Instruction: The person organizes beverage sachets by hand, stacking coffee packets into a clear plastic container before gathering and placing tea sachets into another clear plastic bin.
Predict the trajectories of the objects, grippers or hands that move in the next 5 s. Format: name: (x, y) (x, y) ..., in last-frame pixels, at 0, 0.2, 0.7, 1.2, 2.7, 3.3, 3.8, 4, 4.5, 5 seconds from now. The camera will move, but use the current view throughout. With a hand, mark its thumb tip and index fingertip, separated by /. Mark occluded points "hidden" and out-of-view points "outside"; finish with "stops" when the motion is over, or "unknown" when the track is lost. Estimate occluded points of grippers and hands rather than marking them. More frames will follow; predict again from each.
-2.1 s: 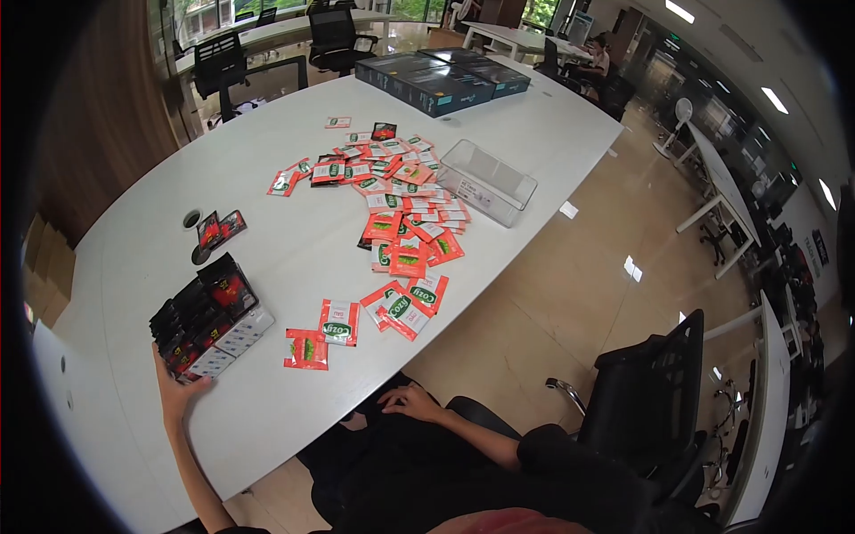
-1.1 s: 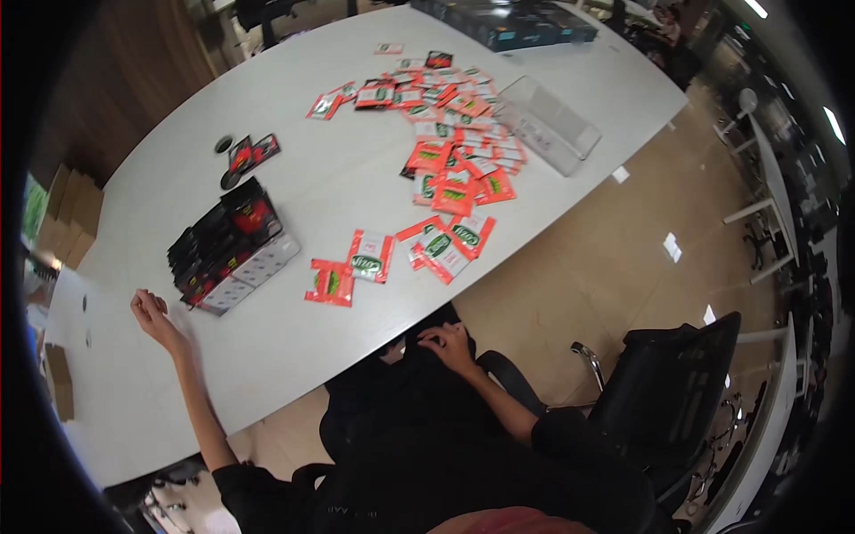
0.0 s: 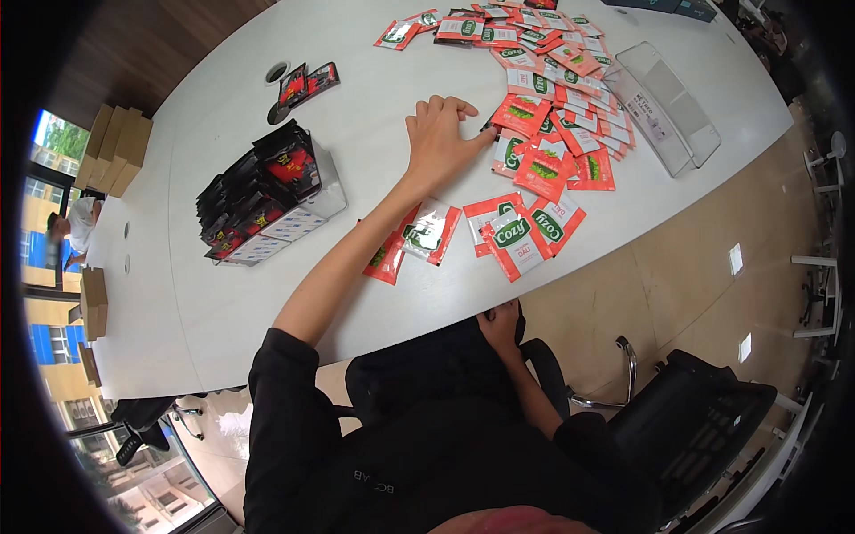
black and red coffee packet: (490, 129) (493, 131) (443, 107) (457, 95) (343, 295) (271, 152) (275, 150) (280, 143) (274, 147) (271, 149)
red strawberry tea sachet: (521, 113) (521, 113) (465, 92) (462, 73) (451, 136) stops
left hand: (485, 129)/(472, 116) (489, 128)/(477, 121) (453, 102)/(429, 79) (459, 93)/(442, 98) (344, 311)/(316, 299) (323, 270)/(288, 258) (315, 260)/(283, 253) stops
right hand: (475, 306)/(481, 306) (477, 306)/(486, 306) (476, 307)/(488, 310) (477, 306)/(484, 296) (351, 293)/(320, 271) (291, 154)/(287, 105) (298, 161)/(290, 103) (313, 162)/(305, 118) (306, 155)/(304, 118) (307, 154)/(302, 125)

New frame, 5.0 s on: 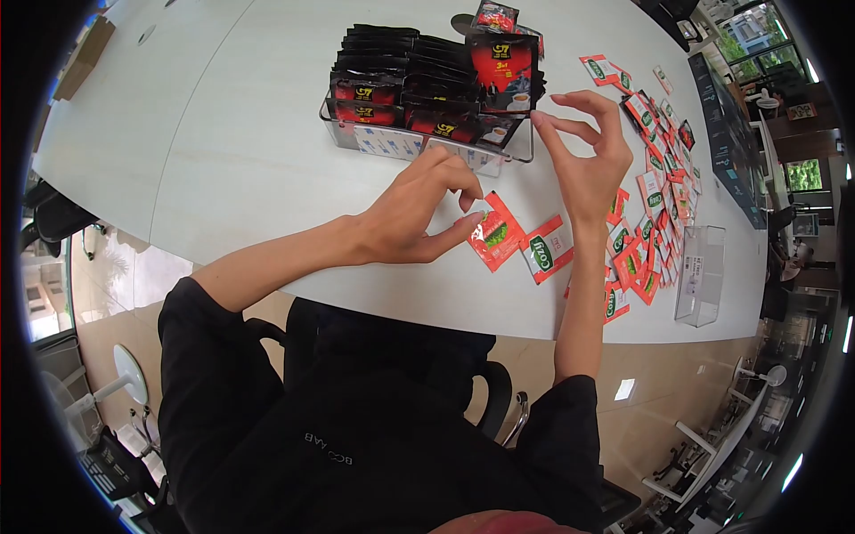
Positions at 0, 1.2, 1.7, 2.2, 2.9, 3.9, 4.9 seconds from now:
black and red coffee packet: (505, 73) (510, 91) (494, 98) (504, 102) stops
bunch of black and red coffee packets: (502, 19) (502, 19) (502, 19) (502, 19) (521, 30) (545, 181) (616, 170)
left hand: (475, 218)/(475, 196) (476, 217)/(479, 199) (473, 218)/(476, 201) (475, 218)/(478, 203) (476, 208)/(483, 194) (539, 218)/(535, 172) (575, 417)/(556, 403)
right hand: (541, 119)/(569, 99) (527, 111)/(558, 81) (497, 118)/(485, 32) (549, 63)/(558, 46) (530, 51)/(530, 30) (537, 199)/(559, 126) (652, 166)/(637, 136)

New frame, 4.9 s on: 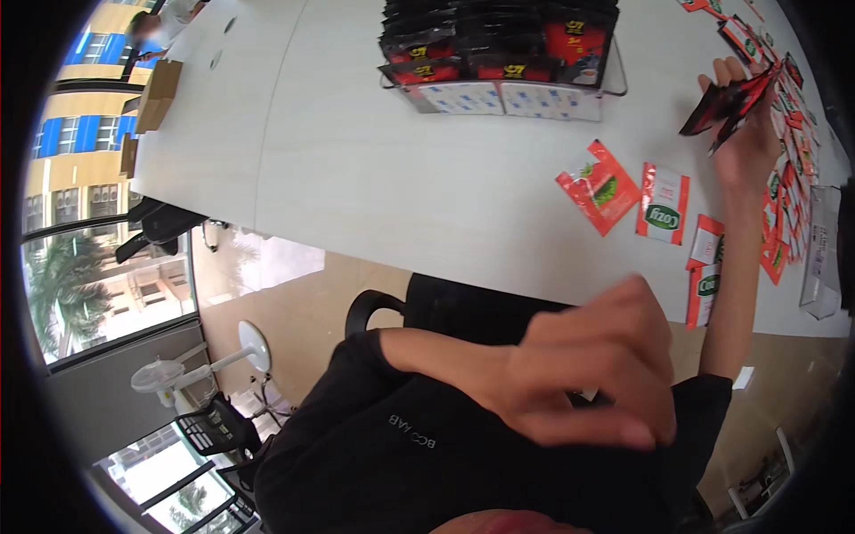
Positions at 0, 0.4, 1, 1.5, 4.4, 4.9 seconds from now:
bunch of black and red coffee packets: (729, 107) (715, 95) hidden hidden hidden (709, 70)
left hand: (640, 449)/(630, 421) (598, 506)/(606, 506) (646, 495)/(646, 499) (639, 499)/(642, 505) unknown
right hand: (766, 99)/(741, 61) (772, 82)/(743, 40) (722, 19)/outside (745, 95)/(727, 63) unknown

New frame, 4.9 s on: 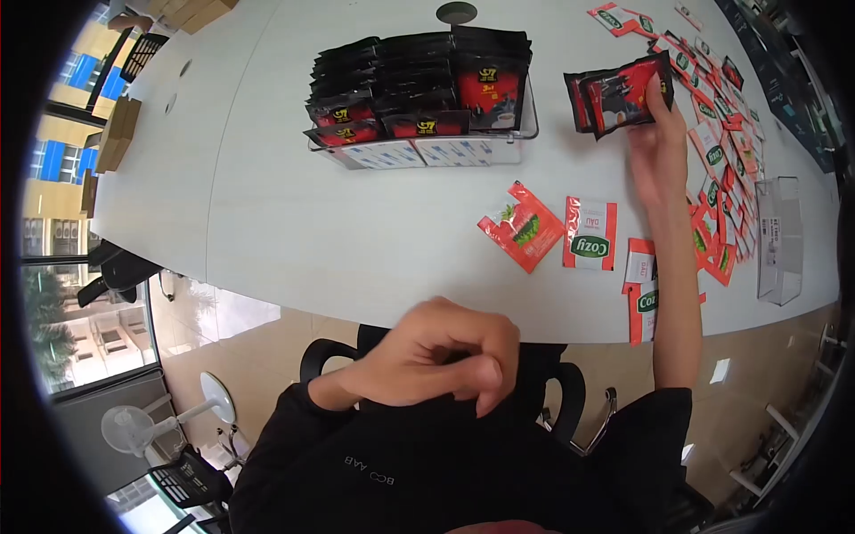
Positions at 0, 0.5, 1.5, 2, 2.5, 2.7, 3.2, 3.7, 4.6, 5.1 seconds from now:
bunch of black and red coffee packets: (620, 96) (619, 86) (483, 43) (493, 36) (502, 39) outside (480, 51) (488, 68) (478, 64) (475, 62)
left hand: (495, 370)/(474, 393) (221, 68)/(248, 97) (304, 60)/(310, 71) (304, 60)/(310, 72) stops
right hand: (657, 82)/(636, 73) (654, 80)/(638, 74) (469, 33)/(472, 1) (483, 23)/outside (502, 11)/outside outside (471, 45)/(500, 15) (500, 92)/(508, 51) (516, 88)/(480, 75) (509, 92)/(483, 86)

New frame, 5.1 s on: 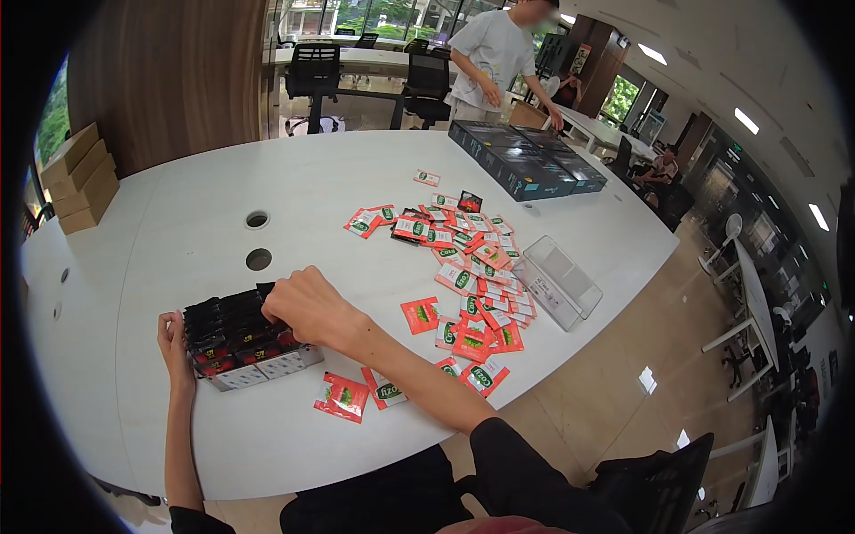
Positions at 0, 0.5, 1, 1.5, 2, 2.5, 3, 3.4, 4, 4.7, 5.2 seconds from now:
bunch of black and red coffee packets: (274, 307) (279, 312) (285, 301) (284, 300) (288, 320) (279, 329) (278, 326) (277, 325) (270, 326) (281, 320) (281, 320)
right hand: (297, 319)/(282, 321) (295, 308)/(276, 300) (295, 292)/(279, 279) (292, 282)/(270, 275) (292, 313)/(276, 296) (294, 322)/(251, 272) (286, 328)/(257, 284) (289, 328)/(257, 286) (284, 328)/(257, 286) (320, 289)/(304, 242) (560, 329)/(587, 315)

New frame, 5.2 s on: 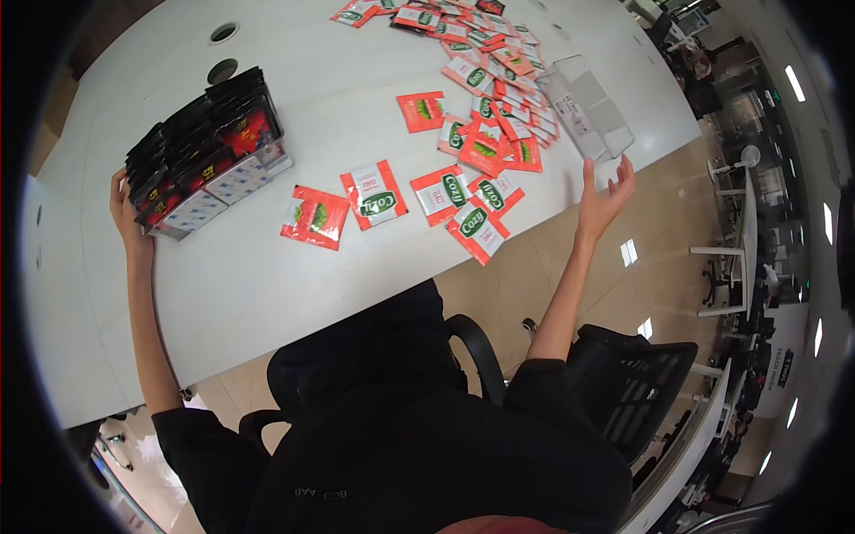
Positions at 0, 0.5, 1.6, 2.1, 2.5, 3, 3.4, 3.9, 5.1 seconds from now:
clear container of black coffee packets: (208, 155) (208, 155) (134, 181) (142, 171) (143, 166) (153, 166) stops
empty clear plastic bin: (588, 108) (595, 112) (315, 103) (316, 105) (311, 109) stops
bunch of black and red coffee packets: (246, 131) (246, 131) (162, 147) (167, 146) stops
red strawberry tea sachet: (421, 111) (421, 111) (421, 111) (421, 111) (421, 111) (426, 101) (413, 161) (414, 99) (310, 171)
red strawberry tea sachet: (484, 150) (484, 150) (484, 150) (484, 150) (484, 150) (484, 150) (484, 150) (484, 150) (401, 172)
left hand: (131, 177)/(134, 168) (105, 203)/(130, 150) (130, 243)/(104, 184) (133, 244)/(114, 195) (130, 247)/(114, 200) (118, 261)/(114, 232) (115, 262)/(111, 230) (144, 250)/(132, 231) (298, 177)/(286, 171)
right hand: (588, 160)/(620, 155) (600, 143)/(645, 140) (367, 126)/(384, 36) (368, 140)/(378, 39) (462, 50)/(457, 39) (435, 111)/(437, 88) (432, 128)/(428, 103) (430, 91)/(437, 88) (394, 150)/(387, 133)

